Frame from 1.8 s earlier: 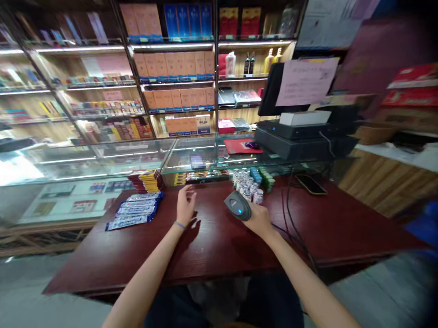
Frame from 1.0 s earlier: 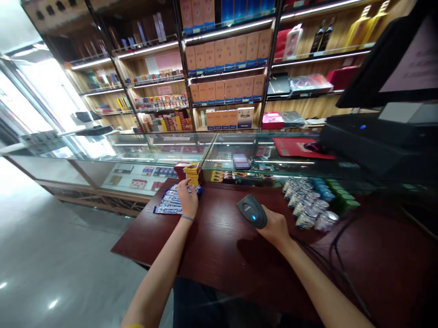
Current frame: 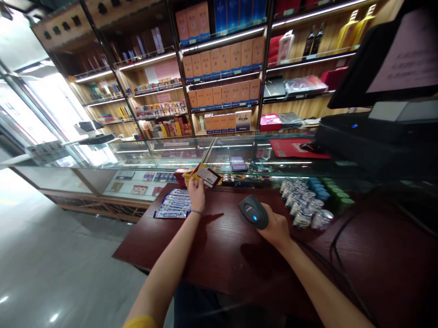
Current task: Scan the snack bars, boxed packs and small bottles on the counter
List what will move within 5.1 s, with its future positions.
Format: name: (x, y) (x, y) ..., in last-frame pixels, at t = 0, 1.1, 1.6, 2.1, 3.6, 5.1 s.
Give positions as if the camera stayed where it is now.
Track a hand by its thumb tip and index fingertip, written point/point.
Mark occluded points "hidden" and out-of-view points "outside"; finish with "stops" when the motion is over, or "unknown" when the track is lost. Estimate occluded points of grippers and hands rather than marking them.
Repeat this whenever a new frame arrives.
gray handheld barcode scanner: (253, 212) (258, 207) (307, 193) (353, 192) (257, 208) (255, 208)
yellow and maroon snack pack: (205, 175) (227, 186) (254, 198) (270, 190) (265, 191) (265, 191)
yellow and maroon snack pack: hidden (188, 172) (188, 172) (188, 172) (188, 174) (217, 188)
left hand: (202, 179)/(200, 178) (224, 196)/(223, 189) (254, 206)/(258, 205) (271, 198)/(275, 197) (189, 180)/(193, 175) (218, 193)/(214, 190)
right hand: (259, 219)/(257, 204) (261, 214)/(263, 203) (295, 198)/(310, 190) (327, 196)/(345, 190) (257, 215)/(260, 208) (258, 216)/(259, 206)

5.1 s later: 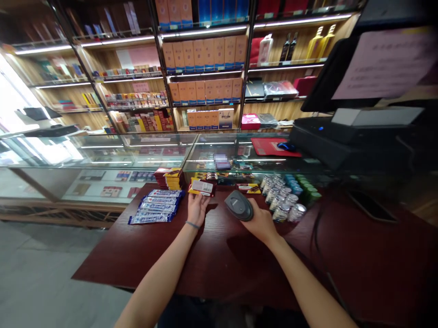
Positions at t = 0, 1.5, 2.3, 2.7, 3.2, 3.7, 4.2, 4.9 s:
gray handheld barcode scanner: (239, 206) (318, 185) (297, 187) (252, 198) (243, 202) (244, 205) (232, 213) (268, 191)
yellow and maroon snack pack: (201, 188) (254, 186) (249, 187) stops
yellow and maroon snack pack: (169, 172) (169, 172) (169, 172) (169, 172) (170, 173) (195, 186) (198, 189) (210, 187)
left hand: (203, 192)/(198, 190) (253, 194)/(255, 191) (203, 182)/(205, 172) (175, 183)/(175, 169) (170, 179)/(174, 173) (193, 188)/(193, 186) (195, 192)/(193, 187) (208, 189)/(205, 186)
right hand: (242, 215)/(243, 204) (306, 192)/(316, 183) (284, 194)/(290, 190) (247, 207)/(249, 198) (242, 211)/(244, 197) (243, 212)/(246, 200) (237, 222)/(236, 214) (264, 200)/(268, 187)

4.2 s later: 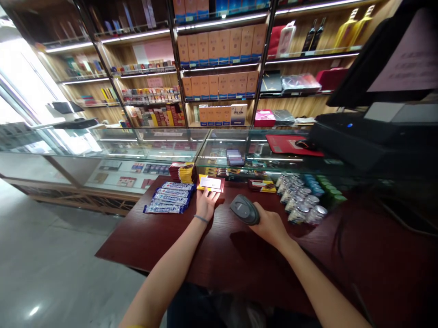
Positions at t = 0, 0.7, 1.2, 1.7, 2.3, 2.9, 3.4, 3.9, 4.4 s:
gray handheld barcode scanner: (245, 210) (286, 190) (348, 184) (359, 187) (340, 186) (264, 194) (253, 198) (257, 202) (240, 210)
yellow and maroon snack pack: (211, 184) (224, 182) (263, 181) (267, 183) stops
yellow and maroon snack pack: (183, 167) (183, 167) (183, 167) (183, 167) (183, 167) (183, 167) (187, 168) (202, 179) (206, 184)
left hand: (208, 186)/(206, 182) (221, 184)/(218, 181) (256, 184)/(257, 182) (267, 191)/(269, 189) (258, 189)/(261, 178) (191, 174)/(193, 163) (186, 175)/(191, 169) (198, 179)/(198, 176) (204, 187)/(203, 181)
right hand: (250, 220)/(249, 211) (282, 199)/(286, 185) (333, 191)/(339, 184) (344, 193)/(346, 187) (326, 191)/(331, 188) (259, 202)/(261, 194) (251, 208)/(252, 197) (254, 209)/(258, 199) (245, 219)/(245, 210)

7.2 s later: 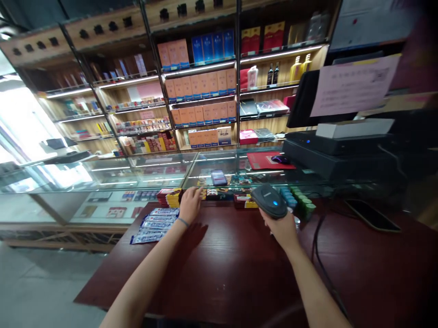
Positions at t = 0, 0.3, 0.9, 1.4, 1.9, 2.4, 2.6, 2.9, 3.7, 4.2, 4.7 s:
gray handheld barcode scanner: hidden (243, 211) (230, 218) (233, 220) (224, 229) (237, 215) (249, 206) (282, 196) (318, 197) (301, 195) (245, 208)
yellow and maroon snack pack: (170, 192) (171, 193) (174, 194) (194, 204) (196, 207) (202, 206) (206, 202) (226, 190) (250, 195) stops
left hand: (200, 197)/(203, 187) (179, 199)/(179, 187) (172, 202)/(175, 196) (188, 205)/(188, 202) (193, 210)/(190, 206) (200, 210)/(197, 206) (204, 205)/(203, 203) (224, 195)/(225, 191) (253, 204)/(255, 200) (235, 205)/(236, 192) (177, 205)/(177, 192)

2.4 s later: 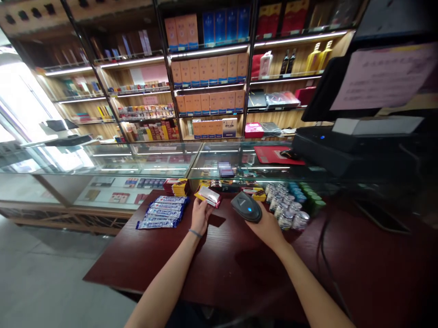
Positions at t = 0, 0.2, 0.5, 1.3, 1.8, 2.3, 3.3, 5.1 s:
gray handheld barcode scanner: (246, 207) (260, 199) (296, 191) (336, 193) (318, 191) (256, 200) (242, 209) hidden
yellow and maroon snack pack: (209, 196) (213, 192) (234, 182) (258, 188) stops
yellow and maroon snack pack: (176, 182) (176, 182) (176, 182) (176, 182) (176, 182) (180, 182) (195, 187) (222, 192)
left hand: (208, 199)/(204, 196) (212, 195)/(210, 193) (233, 186)/(233, 183) (261, 197)/(263, 193) (244, 197)/(245, 184) (183, 193)/(183, 180) (193, 189)/(190, 187) (222, 193)/(219, 191)
right hand: (247, 216)/(249, 204) (258, 209)/(262, 196) (287, 199)/(290, 193) (321, 200)/(321, 201) (303, 198)/(304, 203) (250, 208)/(252, 208) (243, 216)/(243, 208) unknown

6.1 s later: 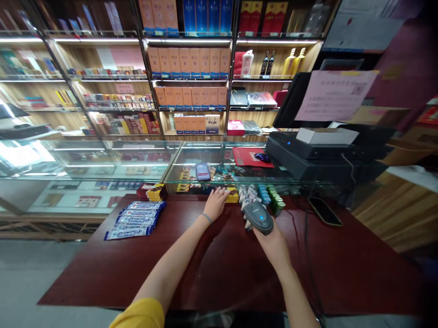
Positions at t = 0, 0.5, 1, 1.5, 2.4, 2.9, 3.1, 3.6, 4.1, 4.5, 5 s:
gray handheld barcode scanner: (258, 217) (231, 215) (208, 212) (217, 215) (215, 228) (236, 224) (246, 224) (267, 229) (264, 229) (240, 223) (206, 217)
yellow and maroon snack pack: (152, 188) (152, 188) (155, 188) (159, 185) (190, 203) (200, 203) (210, 196) (230, 190) (231, 189) (227, 190) (227, 190)
left hand: (226, 202)/(227, 195) (168, 198)/(169, 187) (155, 200)/(160, 190) (157, 194)/(156, 189) (188, 208)/(184, 208) (198, 206)/(193, 202) (208, 200)/(205, 197) (232, 197)/(229, 196) (230, 200)/(230, 194) (200, 198)/(199, 192) (152, 199)/(155, 188)
right hand: (254, 225)/(260, 215) (228, 223)/(231, 213) (207, 221)/(210, 209) (215, 224)/(218, 213) (217, 238)/(219, 229) (236, 233)/(241, 224) (246, 233)/(252, 222) (266, 238)/(270, 232) (262, 239)/(267, 232) (239, 232)/(243, 222) (206, 226)/(208, 218)

